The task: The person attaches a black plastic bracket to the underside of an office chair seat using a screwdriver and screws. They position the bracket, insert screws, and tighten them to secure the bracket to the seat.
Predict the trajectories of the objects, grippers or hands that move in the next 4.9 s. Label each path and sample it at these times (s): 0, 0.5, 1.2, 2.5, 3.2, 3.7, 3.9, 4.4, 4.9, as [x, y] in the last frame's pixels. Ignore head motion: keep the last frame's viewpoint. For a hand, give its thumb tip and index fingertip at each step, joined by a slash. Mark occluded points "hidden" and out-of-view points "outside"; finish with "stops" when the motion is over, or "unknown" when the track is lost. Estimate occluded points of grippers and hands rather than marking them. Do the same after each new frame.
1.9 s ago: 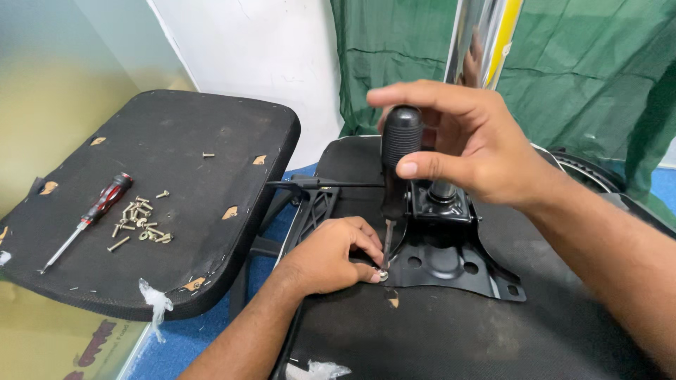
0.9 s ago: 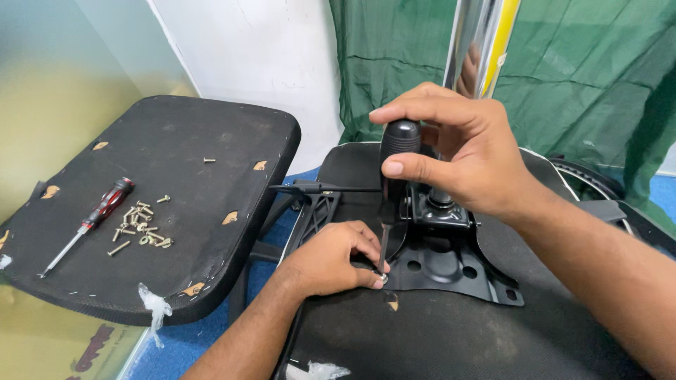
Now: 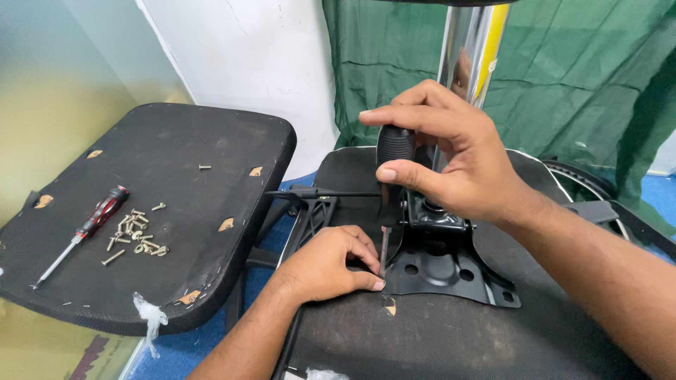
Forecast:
black-handled screwdriver: [392, 190] [389, 189] [384, 196] [389, 190] [384, 190] [383, 187] [386, 192] [381, 192] [378, 191]

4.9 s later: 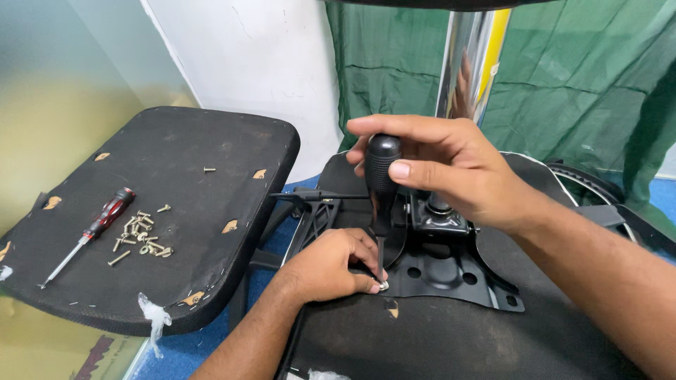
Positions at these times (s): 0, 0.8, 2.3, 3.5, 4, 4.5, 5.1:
right hand: [393, 178]/[363, 134] [388, 168]/[360, 128] [385, 179]/[360, 132] [379, 173]/[358, 133] [374, 179]/[355, 130] [379, 185]/[350, 135] [387, 194]/[351, 141]

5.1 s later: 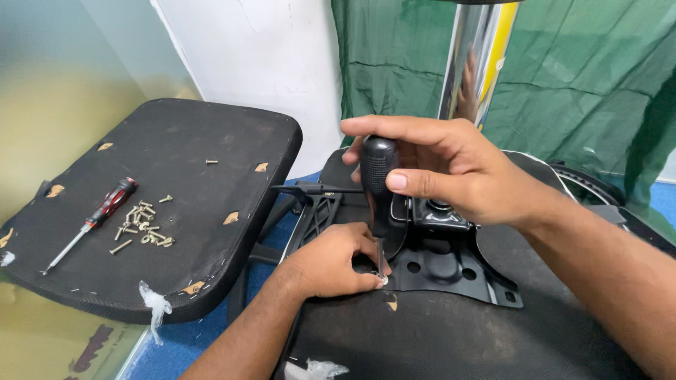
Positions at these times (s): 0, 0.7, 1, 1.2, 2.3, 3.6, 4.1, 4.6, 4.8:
right hand: [389, 186]/[354, 132] [377, 184]/[357, 126] [375, 187]/[358, 127] [388, 189]/[363, 121] [381, 194]/[351, 129] [381, 186]/[364, 132] [378, 200]/[350, 137] [383, 192]/[354, 132] [383, 191]/[351, 131]

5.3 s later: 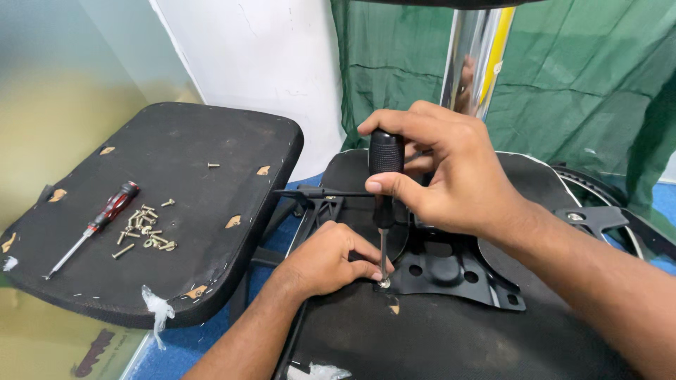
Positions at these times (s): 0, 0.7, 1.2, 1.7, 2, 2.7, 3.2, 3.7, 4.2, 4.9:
black-handled screwdriver: [384, 192] [391, 191] [392, 188] [389, 192] [392, 187] [395, 178] [387, 193] [384, 196] [384, 198] [394, 195]
right hand: [373, 185]/[364, 129] [398, 183]/[371, 132] [381, 166]/[379, 119] [392, 189]/[366, 129] [384, 180]/[374, 121] [395, 163]/[382, 103] [398, 182]/[367, 125] [374, 188]/[365, 137] [388, 193]/[356, 139] [394, 177]/[364, 125]

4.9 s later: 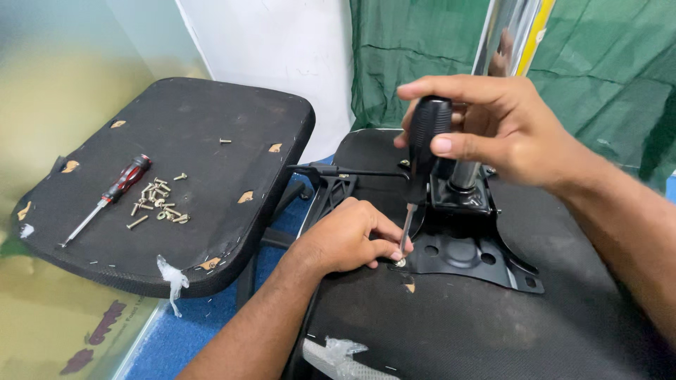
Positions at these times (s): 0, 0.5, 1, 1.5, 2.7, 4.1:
right hand: [421, 146]/[392, 91] [415, 160]/[392, 112] [412, 163]/[385, 117] [430, 159]/[413, 109] [422, 164]/[398, 105] [419, 160]/[398, 99]

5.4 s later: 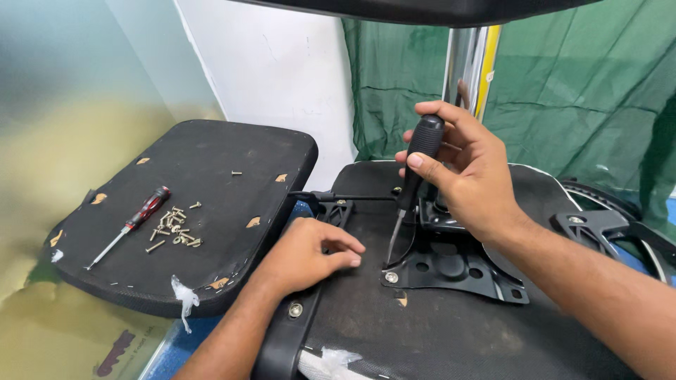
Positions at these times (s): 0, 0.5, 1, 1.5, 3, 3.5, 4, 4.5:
black-handled screwdriver: [413, 179] [411, 179] [407, 178] [408, 179] [407, 180] [408, 179] [408, 177] [442, 163]
left hand: [354, 260]/[358, 249] [210, 245]/[204, 237] [169, 237]/[164, 225] [174, 242]/[176, 232] [173, 252]/[165, 250] [172, 247]/[168, 248] [186, 234]/[181, 233] [190, 236]/[185, 237]
right hand: [410, 160]/[415, 110] [409, 163]/[415, 119] [405, 164]/[410, 118] [406, 164]/[410, 121] [406, 165]/[409, 121] [406, 163]/[410, 121] [406, 165]/[410, 117] [441, 132]/[447, 87]

